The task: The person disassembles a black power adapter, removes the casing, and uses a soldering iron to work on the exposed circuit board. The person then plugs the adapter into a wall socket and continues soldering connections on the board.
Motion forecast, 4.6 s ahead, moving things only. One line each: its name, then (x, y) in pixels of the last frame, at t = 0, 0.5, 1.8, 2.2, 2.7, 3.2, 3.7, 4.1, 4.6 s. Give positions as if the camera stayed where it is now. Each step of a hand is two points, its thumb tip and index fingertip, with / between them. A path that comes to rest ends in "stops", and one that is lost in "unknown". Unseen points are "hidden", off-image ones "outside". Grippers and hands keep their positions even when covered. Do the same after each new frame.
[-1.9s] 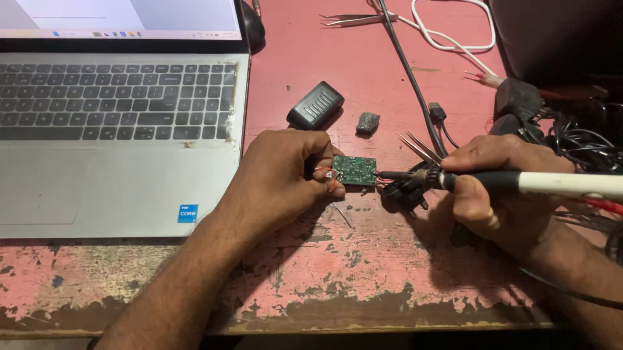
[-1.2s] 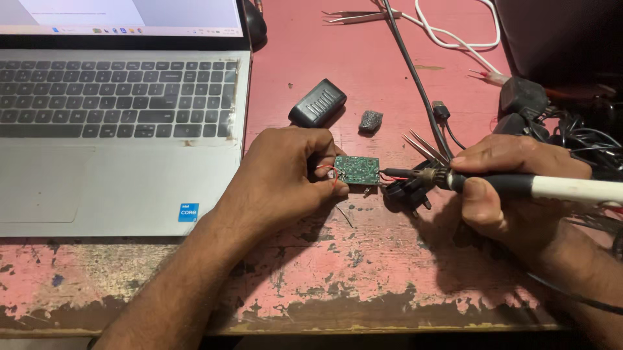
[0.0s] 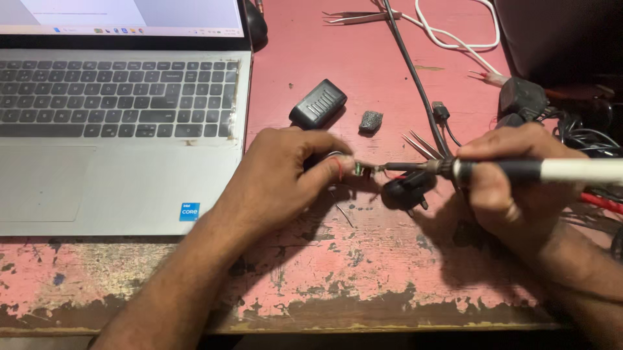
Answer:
black and white soldering iron: (521, 171) (525, 140) (518, 156) (515, 157) (530, 176) (550, 162) (546, 212) (565, 247) (546, 259)
black adapter base with plug pins: (407, 189) (402, 183) (392, 171) (405, 170) stops
left hand: (339, 169)/(342, 160) (337, 147)/(325, 166) (350, 189)/(338, 169) (348, 188)/(333, 179) (352, 187)/(339, 162) (357, 185)/(346, 147) (354, 186)/(341, 128) (361, 189)/(338, 139) (362, 188)/(343, 138)
right hand: (478, 162)/(476, 151) (510, 129)/(503, 122) (502, 143)/(492, 139) (490, 147)/(487, 138) (464, 154)/(477, 131) (471, 153)/(471, 126) (449, 174)/(456, 147) (485, 205)/(489, 187) (447, 216)/(460, 190)

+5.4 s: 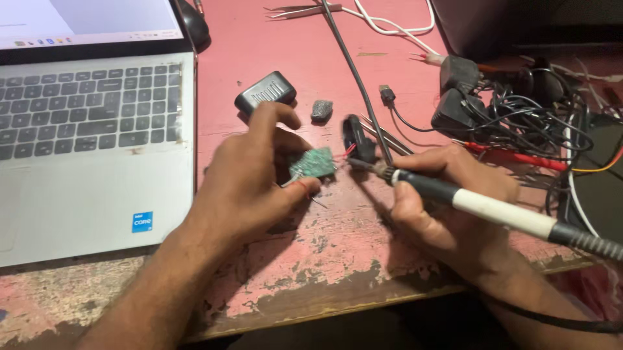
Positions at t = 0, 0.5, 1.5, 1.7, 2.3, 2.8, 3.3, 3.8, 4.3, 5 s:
black and white soldering iron: (477, 204) (502, 212) (505, 218) (505, 215) (500, 218) (498, 214) (483, 244) (487, 250) (485, 246) (467, 250)
green circuit board: (313, 164) (352, 177) (355, 179) (356, 179) (354, 182) (353, 181) (354, 179) (354, 178) (349, 170) (346, 172)
black adapter base with plug pins: (357, 141) (368, 145) (373, 136) stops
left hand: (315, 181)/(296, 129) (351, 197)/(338, 135) (360, 201)/(346, 141) (357, 202)/(344, 144) (358, 202)/(343, 145) (358, 203)/(343, 145) (355, 207)/(359, 150) (355, 205)/(354, 147) (352, 196)/(343, 125) (352, 196)/(343, 133)
right hand: (406, 181)/(411, 160) (454, 198)/(460, 181) (463, 209)/(464, 186) (465, 205)/(470, 187) (459, 205)/(464, 187) (454, 201)/(462, 184) (426, 210)/(439, 196) (425, 216)/(440, 199) (420, 210)/(435, 195) (406, 209)/(420, 195)

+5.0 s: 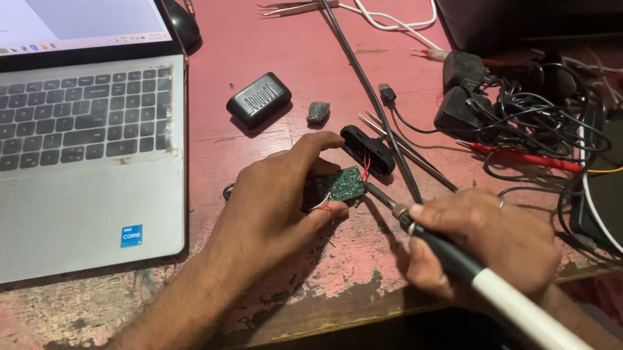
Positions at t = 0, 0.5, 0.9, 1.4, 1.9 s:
black and white soldering iron: (477, 276) (476, 282) (501, 265) (470, 297) (494, 271)
right hand: (409, 228)/(424, 213) (408, 232)/(426, 214) (425, 238)/(448, 207) (405, 243)/(423, 227) (425, 232)/(437, 211)

